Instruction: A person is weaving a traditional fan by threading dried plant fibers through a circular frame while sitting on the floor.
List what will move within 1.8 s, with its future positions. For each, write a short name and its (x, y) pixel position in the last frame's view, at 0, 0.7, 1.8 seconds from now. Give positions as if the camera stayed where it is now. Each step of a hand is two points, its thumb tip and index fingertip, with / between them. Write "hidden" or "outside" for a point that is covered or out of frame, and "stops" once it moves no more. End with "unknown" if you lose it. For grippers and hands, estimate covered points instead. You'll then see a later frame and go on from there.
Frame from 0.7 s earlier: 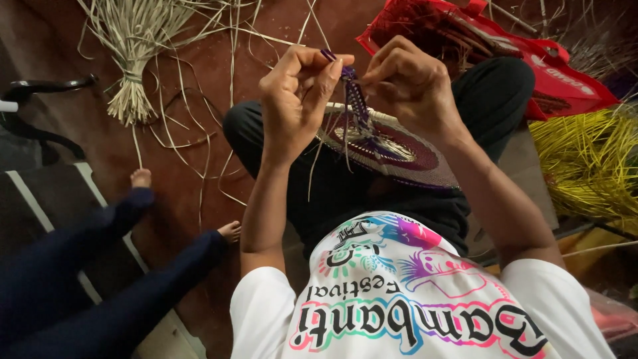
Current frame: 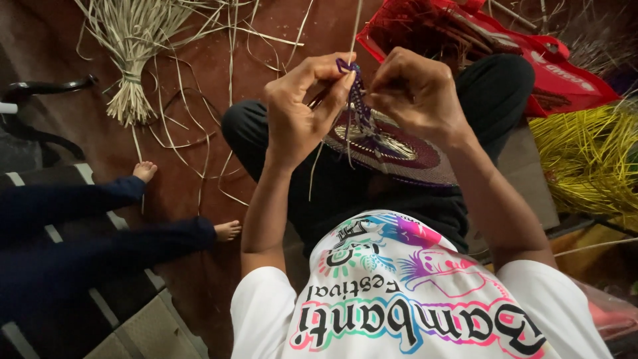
thin dried fiber strand: (359, 88) (356, 77) (335, 96)
left hand: (351, 81)/(348, 68) (350, 83)/(341, 85) (341, 77)/(337, 60)
right hand: (365, 104)/(377, 94) (357, 82)/(378, 79) (350, 116)/(360, 105)

